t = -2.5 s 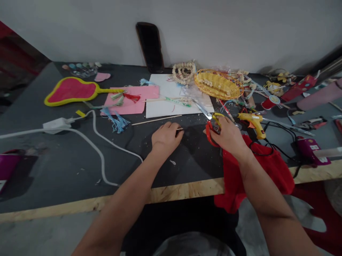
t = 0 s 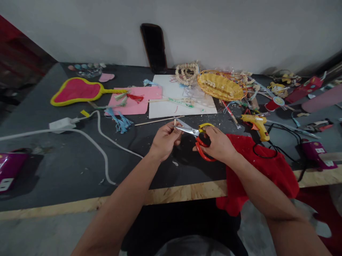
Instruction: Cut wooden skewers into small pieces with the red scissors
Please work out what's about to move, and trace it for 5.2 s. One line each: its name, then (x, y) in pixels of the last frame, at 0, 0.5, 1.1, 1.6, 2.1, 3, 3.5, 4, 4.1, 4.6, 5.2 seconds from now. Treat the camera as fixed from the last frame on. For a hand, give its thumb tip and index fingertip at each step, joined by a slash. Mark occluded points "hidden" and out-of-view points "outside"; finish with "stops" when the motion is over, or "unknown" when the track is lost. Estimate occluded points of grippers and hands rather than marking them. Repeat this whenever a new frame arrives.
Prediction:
red and yellow handled scissors: (199, 134) (207, 127) (214, 128) (214, 136) (212, 142) stops
short wooden skewer piece: (175, 123) (173, 124) (174, 128) (165, 121) (167, 122) (160, 119) (167, 122) (183, 127) (185, 128) (191, 133) (192, 134)
small wooden bead: (181, 131) (181, 131) (181, 131) (181, 131) (181, 131) (181, 131) hidden hidden hidden (194, 133) (194, 134)
left hand: (187, 127)/(181, 132) (182, 125)/(180, 129) (175, 129)/(175, 128) (170, 121)/(171, 124) (171, 122)/(172, 126) (162, 117)/(167, 115) (171, 119)/(171, 119) (187, 129)/(186, 128) (188, 130)/(188, 130) (194, 134)/(193, 135) (194, 135)/(194, 137)
right hand: (193, 147)/(200, 132) (198, 139)/(208, 131) (214, 136)/(216, 128) (214, 145)/(217, 138) (227, 123)/(221, 119) (187, 127)/(184, 128) (196, 123)/(194, 123) (205, 124)/(203, 124) (203, 126)/(201, 126) (196, 133)/(195, 134) (195, 135)/(194, 134)

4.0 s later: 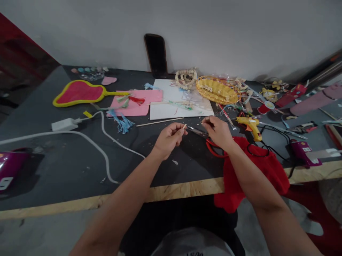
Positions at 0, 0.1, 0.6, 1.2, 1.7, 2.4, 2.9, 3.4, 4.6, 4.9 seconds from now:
red and yellow handled scissors: (208, 139) (208, 139) (208, 139) (208, 139) (208, 139) (208, 139) (208, 139) (208, 139) (198, 133) (195, 132)
short wooden skewer piece: (183, 127) (185, 128) (191, 133) (192, 134) (191, 134) (191, 136) (191, 135) (187, 130) (175, 122) (175, 126)
left hand: (187, 129)/(186, 129) (188, 130)/(187, 130) (193, 134)/(193, 135) (194, 134)/(193, 136) (193, 135)/(193, 138) (194, 137)/(193, 143) (193, 137)/(192, 143) (188, 131)/(188, 137) (180, 122)/(179, 126) (182, 125)/(182, 129)
right hand: (204, 125)/(201, 125) (202, 127)/(200, 127) (195, 133)/(195, 134) (195, 135)/(194, 134) (196, 135)/(193, 133) (196, 136)/(193, 136) (196, 136)/(193, 135) (205, 126)/(202, 128) unknown

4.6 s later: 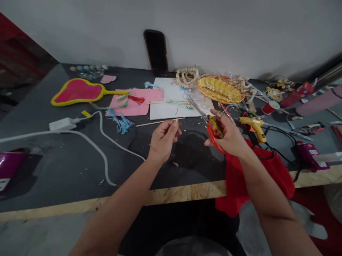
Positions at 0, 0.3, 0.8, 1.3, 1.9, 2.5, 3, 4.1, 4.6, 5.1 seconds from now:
red and yellow handled scissors: (203, 135) (197, 134) (197, 136) stops
short wooden skewer piece: (176, 122) (175, 126) (178, 130) (179, 130) (178, 131) (180, 131) (178, 131) (179, 132) (179, 133) (180, 134)
left hand: (180, 123)/(180, 126) (182, 126)/(182, 130) (185, 129)/(184, 137) (184, 129)/(184, 136) (186, 130)/(184, 136) (186, 131)/(182, 135) (186, 131)/(181, 136) (186, 132)/(184, 133) (187, 134)/(183, 137) (188, 135)/(184, 138)

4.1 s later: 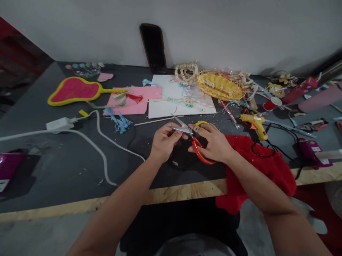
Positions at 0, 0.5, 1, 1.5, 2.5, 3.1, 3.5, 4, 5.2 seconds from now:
red and yellow handled scissors: (195, 136) (195, 137) (195, 137) (195, 137) (194, 136) (195, 137) (195, 138) (195, 138) (215, 119)
short wooden skewer piece: (178, 130) (178, 132) (179, 133) (179, 131) (179, 133) (179, 135) (180, 136) (180, 133) (187, 130)
left hand: (185, 130)/(183, 131) (186, 132)/(182, 135) (187, 134)/(183, 137) (186, 131)/(184, 134) (186, 133)/(182, 138) (186, 136)/(179, 140) (187, 135)/(182, 139) (187, 132)/(185, 138) (189, 131)/(190, 132)
right hand: (189, 150)/(189, 125) (188, 150)/(187, 126) (189, 152)/(187, 127) (189, 149)/(189, 126) (187, 155)/(187, 126) (188, 154)/(187, 127) (188, 151)/(187, 128) (188, 152)/(187, 135) (217, 128)/(220, 114)

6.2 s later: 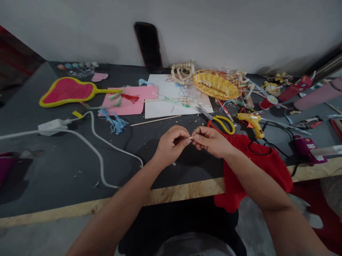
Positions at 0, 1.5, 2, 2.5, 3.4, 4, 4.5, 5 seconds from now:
red and yellow handled scissors: (213, 119) (216, 115) (194, 131) (194, 133) (198, 128) (209, 119) stops
short wooden skewer piece: (191, 138) (176, 124) (172, 127) (173, 127) (175, 124) (179, 125) (182, 133) (186, 131)
left hand: (191, 139)/(190, 140) (180, 126)/(177, 125) (178, 128)/(175, 125) (178, 129)/(176, 126) (179, 126)/(177, 126) (180, 127)/(180, 126) (183, 133)/(185, 134) (195, 133)/(190, 131)
right hand: (193, 137)/(193, 139) (215, 123)/(218, 110) (189, 147)/(189, 122) (188, 150)/(188, 124) (191, 140)/(193, 120) (200, 128)/(207, 109) (203, 124)/(209, 107) (202, 124)/(207, 109)

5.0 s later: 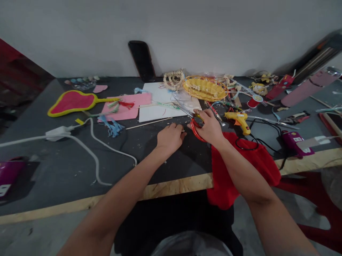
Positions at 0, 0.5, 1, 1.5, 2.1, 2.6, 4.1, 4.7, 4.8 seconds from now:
red and yellow handled scissors: (195, 118) (197, 117) (191, 131) (186, 143) stops
short wooden skewer piece: (177, 131) (180, 130) (143, 118) (169, 126) (176, 132) (178, 134) stops
left hand: (185, 133)/(181, 132) (182, 132)/(181, 131) (152, 118)/(151, 121) (178, 127)/(175, 131) (177, 132)/(180, 136) (178, 135)/(180, 137) (177, 136)/(179, 139) stops
right hand: (189, 124)/(194, 110) (191, 123)/(196, 109) (190, 138)/(188, 125) (190, 145)/(184, 139) (183, 131)/(181, 132) (181, 133)/(180, 135) (182, 135)/(181, 138) stops

